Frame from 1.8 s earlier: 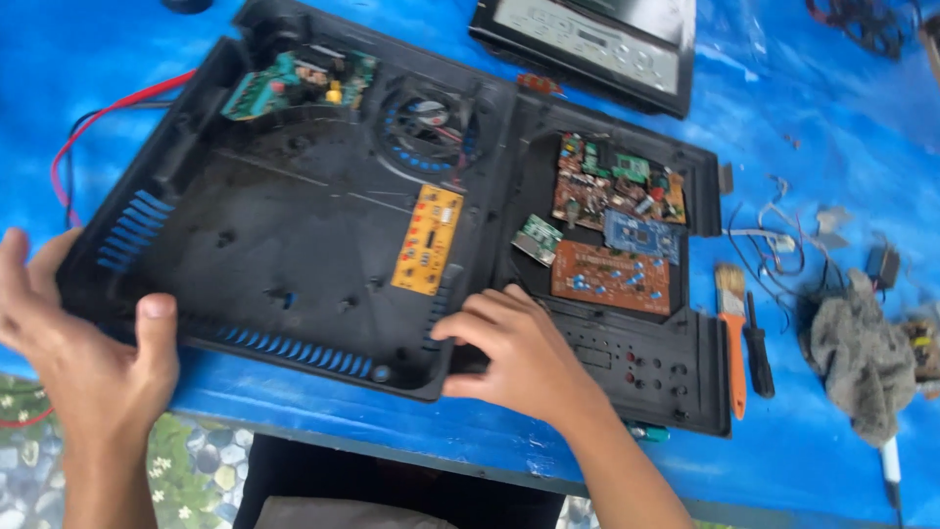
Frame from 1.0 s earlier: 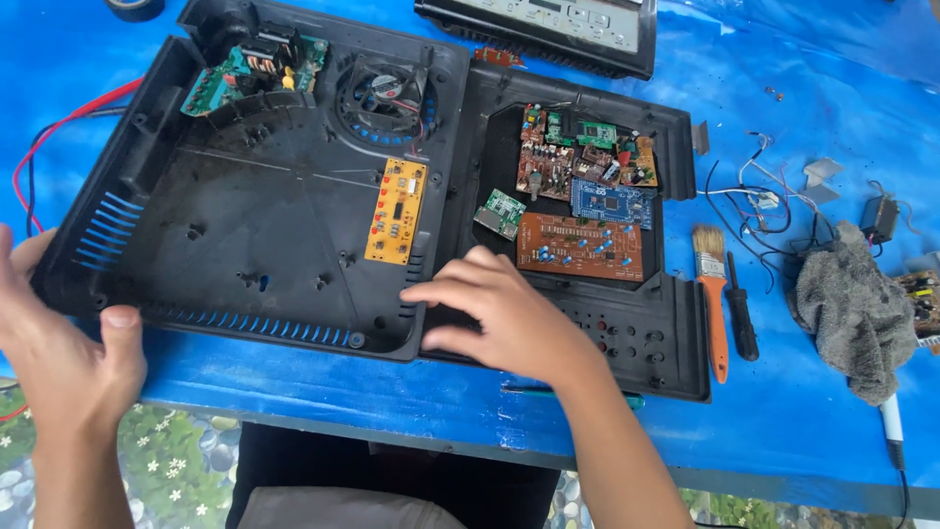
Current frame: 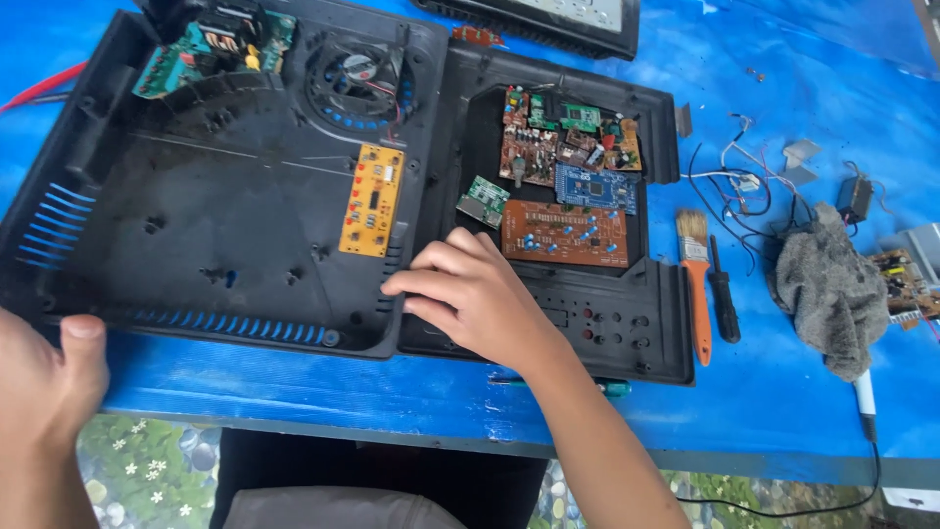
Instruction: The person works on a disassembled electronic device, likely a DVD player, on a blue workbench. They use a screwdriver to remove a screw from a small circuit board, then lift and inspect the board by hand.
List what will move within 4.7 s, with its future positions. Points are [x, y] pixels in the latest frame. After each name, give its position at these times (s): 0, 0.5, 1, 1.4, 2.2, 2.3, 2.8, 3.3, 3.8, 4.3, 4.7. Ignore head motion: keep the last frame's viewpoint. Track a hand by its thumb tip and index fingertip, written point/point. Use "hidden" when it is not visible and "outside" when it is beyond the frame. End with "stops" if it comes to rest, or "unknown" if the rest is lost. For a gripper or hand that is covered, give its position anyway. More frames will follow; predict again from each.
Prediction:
black plastic casing half with fan: [235, 173] [231, 172] [229, 173] [236, 172] [232, 183] [231, 185] [233, 186] [213, 181] stops
left hand: [85, 320]/[26, 272] [68, 310]/[21, 246] [72, 316]/outside [69, 325]/outside [68, 326]/outside [62, 323]/outside [16, 305]/outside [288, 246]/[294, 205] [376, 250]/[389, 133] [389, 266]/[400, 129] [416, 252]/[400, 131]
right hand: [403, 303]/[388, 287] [405, 306]/[390, 288] [400, 304]/[385, 286] [414, 304]/[397, 287] [411, 306]/[395, 295] [412, 307]/[393, 294] [429, 281]/[407, 277] [408, 299]/[403, 292] [413, 285]/[402, 279] [404, 298]/[398, 285] [404, 304]/[397, 289]

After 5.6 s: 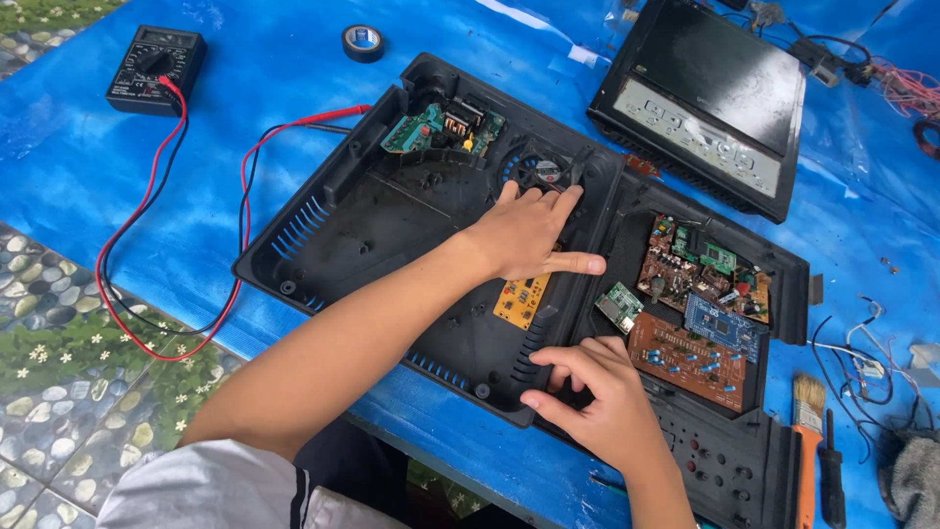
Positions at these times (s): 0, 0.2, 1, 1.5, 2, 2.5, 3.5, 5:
yellow circuit board with red LEDs: [527, 287] [527, 287] [527, 287] [513, 307] [514, 305] [502, 334] [507, 336] [510, 342]
left hand: [601, 266]/[579, 186] [599, 261]/[577, 185] [599, 259]/[577, 188] [605, 239]/[586, 171] [604, 242]/[586, 215] [605, 256]/[556, 255] [602, 263]/[577, 253] [600, 282]/[599, 268]
right hand: [527, 395]/[532, 363] [526, 395]/[532, 363] [526, 395]/[532, 366] [525, 396]/[533, 365] [525, 396]/[533, 365] [525, 397]/[533, 364] [526, 397]/[533, 364] [530, 392]/[545, 330]

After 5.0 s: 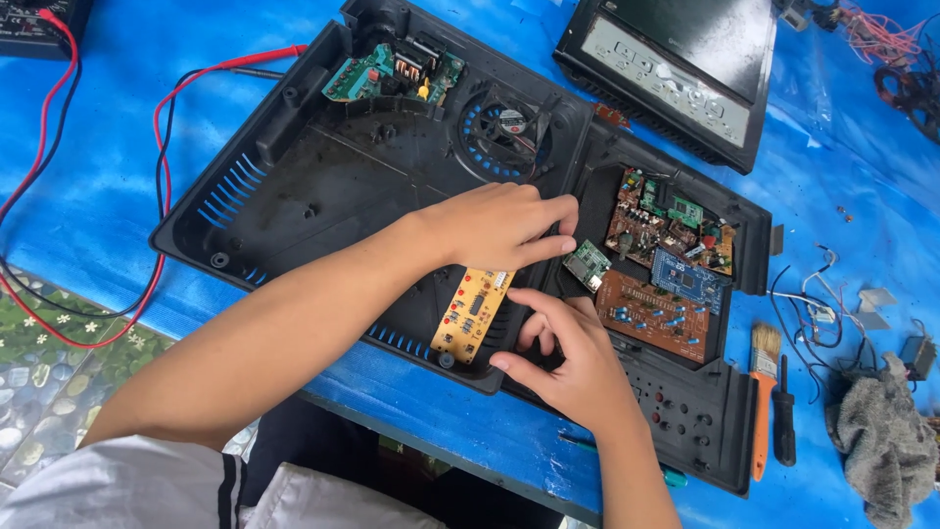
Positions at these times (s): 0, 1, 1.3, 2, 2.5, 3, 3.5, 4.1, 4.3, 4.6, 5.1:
left hand: [567, 241]/[566, 226] [579, 246]/[562, 230] [574, 254]/[557, 238] [581, 255]/[569, 234] [570, 259]/[558, 243] [574, 244]/[561, 225] [579, 247]/[564, 224] [574, 252]/[556, 235] [573, 253]/[556, 238] [574, 250]/[558, 233] [577, 238]/[571, 215]
right hand: [496, 358]/[511, 293] [497, 357]/[509, 299] [496, 358]/[507, 302] [495, 358]/[502, 312] [495, 358]/[502, 313] [495, 358]/[502, 312] [495, 357]/[503, 312] [496, 358]/[502, 312] [497, 357]/[503, 311] [498, 358]/[503, 312] [497, 354]/[504, 319]

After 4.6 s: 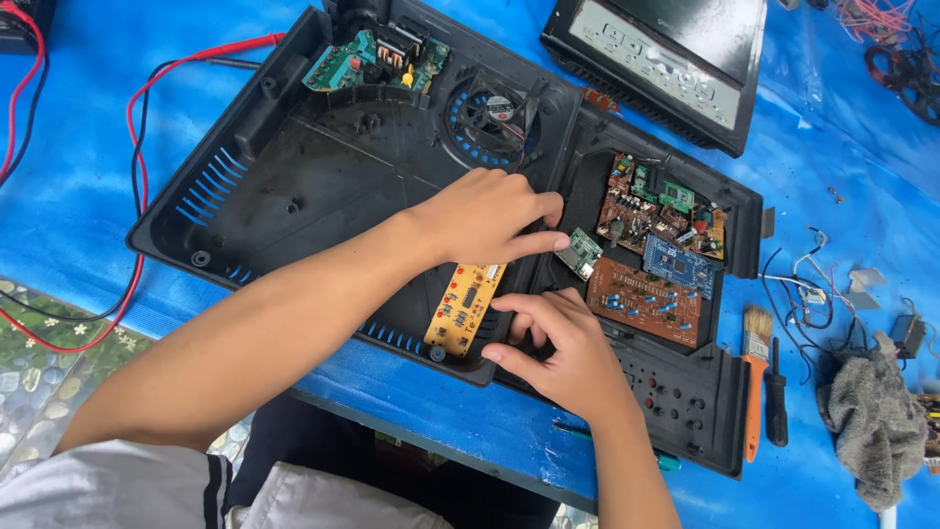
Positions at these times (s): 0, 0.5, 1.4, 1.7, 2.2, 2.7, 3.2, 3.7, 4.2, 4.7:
yellow circuit board with red LEDs: [466, 301] [466, 292] [560, 222] [633, 206] [612, 205] [611, 220] [613, 234] [627, 239] [628, 238] [613, 238]
left hand: [563, 239]/[547, 221] [565, 226]/[559, 203] [538, 125]/[555, 106] [581, 183]/[587, 144] [593, 240]/[578, 208] [581, 231]/[583, 222] [574, 239]/[577, 234] [585, 243]/[583, 243] [579, 243]/[588, 247] [570, 257]/[571, 246]
right hand: [489, 350]/[493, 304] [487, 346]/[494, 310] [581, 290]/[574, 297] [622, 279]/[597, 289] [596, 276]/[581, 293] [573, 280]/[570, 307] [573, 278]/[574, 314] [612, 275]/[603, 280] [638, 272]/[611, 275] [612, 281]/[597, 272]

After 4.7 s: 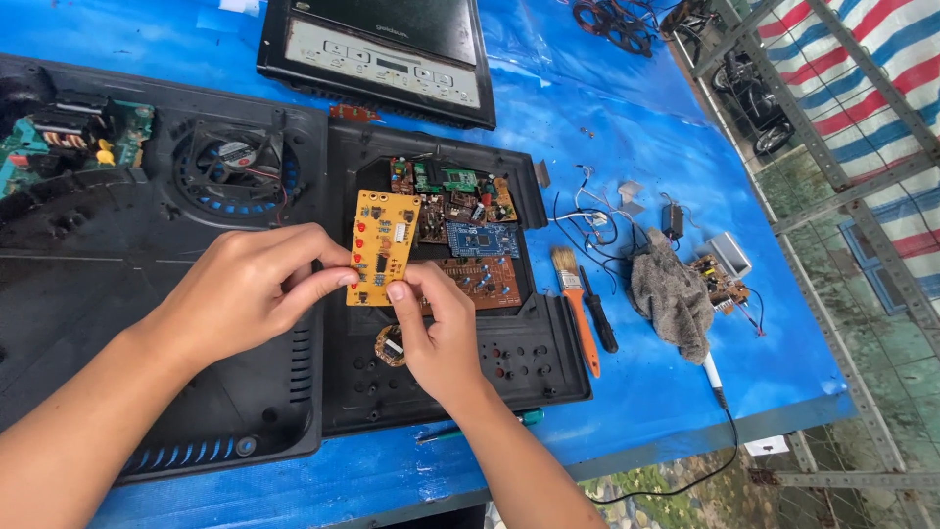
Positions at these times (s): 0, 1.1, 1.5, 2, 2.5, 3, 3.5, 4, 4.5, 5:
yellow circuit board with red LEDs: [382, 247] [391, 246] [392, 249] [393, 251] [393, 245] [377, 238] [382, 262] [390, 279] [412, 279] [417, 271]
left hand: [348, 281]/[346, 270] [354, 278]/[343, 275] [356, 272]/[342, 275] [353, 269]/[345, 269] [363, 265]/[349, 258] [350, 252]/[345, 259] [354, 262]/[344, 280] [364, 279]/[368, 289] [363, 270]/[365, 280] [357, 266]/[337, 298]
right hand: [394, 287]/[385, 282] [399, 289]/[390, 284] [392, 293]/[389, 295] [389, 295]/[389, 300] [393, 293]/[390, 291] [373, 299]/[383, 294] [350, 309]/[385, 269] [346, 328]/[377, 260] [358, 316]/[402, 263] [369, 309]/[401, 259]

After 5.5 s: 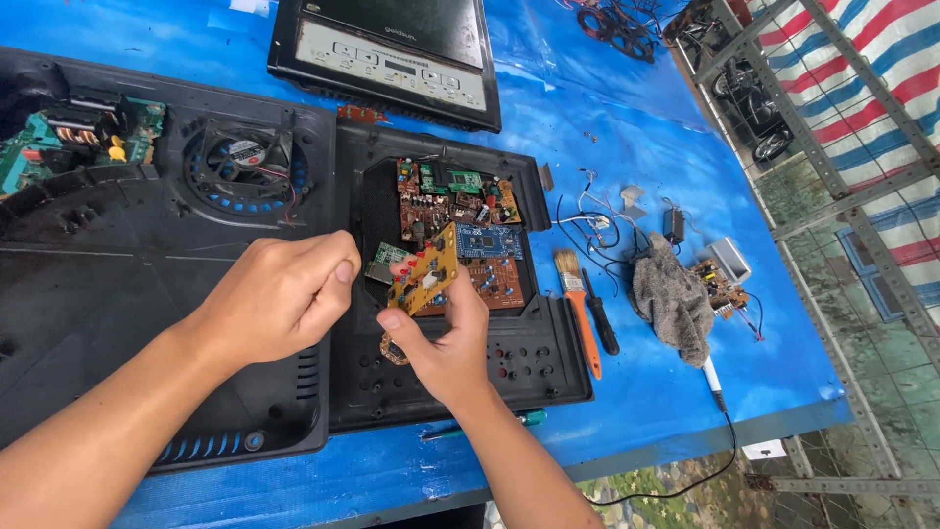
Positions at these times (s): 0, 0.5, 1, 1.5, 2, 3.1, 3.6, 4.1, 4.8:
yellow circuit board with red LEDs: [425, 272] [427, 276] [431, 275] [437, 281] [425, 277] [366, 256] [370, 255] [375, 245] [385, 224]
left hand: [345, 256]/[349, 290] [350, 260]/[356, 295] [367, 277]/[367, 300] [398, 351]/[394, 283] [388, 321]/[395, 273] [384, 284]/[329, 299] [386, 278]/[337, 295] [381, 275]/[356, 271] [374, 273]/[368, 269]
right hand: [383, 313]/[408, 265] [386, 312]/[410, 265] [389, 315]/[418, 260] [390, 308]/[422, 260] [394, 304]/[402, 270] [415, 281]/[408, 261] [410, 280]/[408, 257] [416, 278]/[405, 249] [422, 275]/[418, 260]

